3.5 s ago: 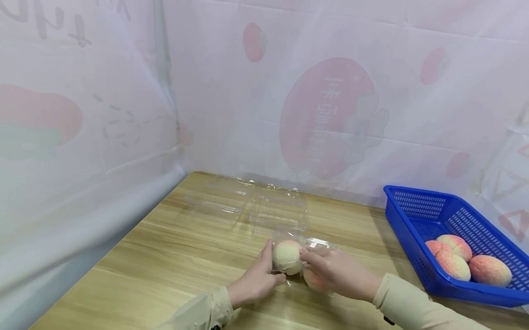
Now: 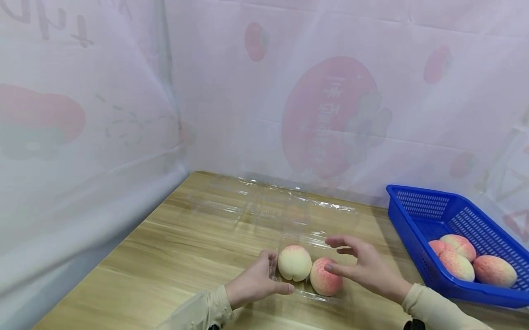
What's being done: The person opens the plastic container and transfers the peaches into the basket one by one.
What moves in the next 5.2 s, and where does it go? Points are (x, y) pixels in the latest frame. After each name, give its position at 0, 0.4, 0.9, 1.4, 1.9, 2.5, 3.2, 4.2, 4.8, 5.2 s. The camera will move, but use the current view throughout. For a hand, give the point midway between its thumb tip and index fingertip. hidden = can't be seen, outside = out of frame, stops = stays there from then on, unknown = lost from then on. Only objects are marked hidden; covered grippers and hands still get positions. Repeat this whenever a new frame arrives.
pink-red peach: (326, 276) (326, 275) (325, 276) (326, 277) (327, 275) (328, 271) (330, 267) (337, 262) (360, 247) hidden
right hand: (318, 253) (312, 270) (309, 274) (308, 275) (309, 273) (311, 268) (314, 262) (322, 257) (345, 239) unknown

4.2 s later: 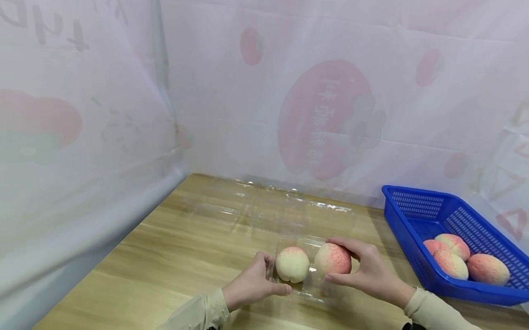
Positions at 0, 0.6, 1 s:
pink-red peach: (333, 262) (356, 246) hidden
right hand: (318, 258) (341, 239) unknown

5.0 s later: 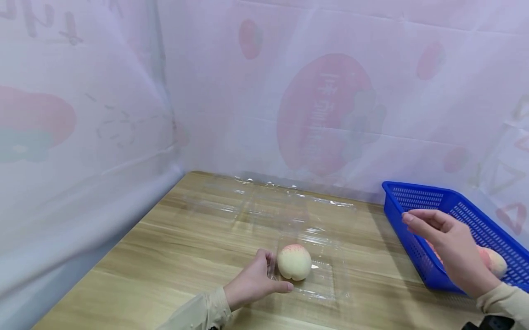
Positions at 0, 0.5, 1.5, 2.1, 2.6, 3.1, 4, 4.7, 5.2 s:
right hand: (397, 217) (360, 236) (302, 252) (299, 253) (292, 254) (284, 254) (278, 258) stops

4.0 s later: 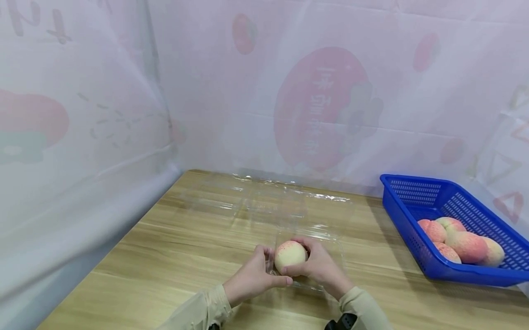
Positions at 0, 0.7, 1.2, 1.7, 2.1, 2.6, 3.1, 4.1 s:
pale yellow peach: (291, 258) (292, 257) (293, 256) (298, 253) (303, 253) (311, 252) (318, 249) (318, 246)
right hand: (278, 254) (278, 254) (279, 253) (286, 248) (291, 247) (300, 247) (306, 242) (307, 241)

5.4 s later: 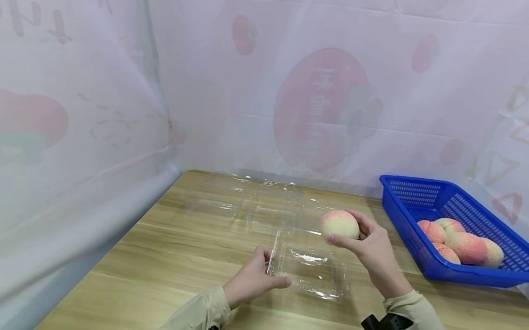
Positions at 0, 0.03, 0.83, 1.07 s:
pale yellow peach: (340, 228) (340, 227) (371, 214) (388, 210)
right hand: (329, 222) (330, 221) (361, 208) (378, 203)

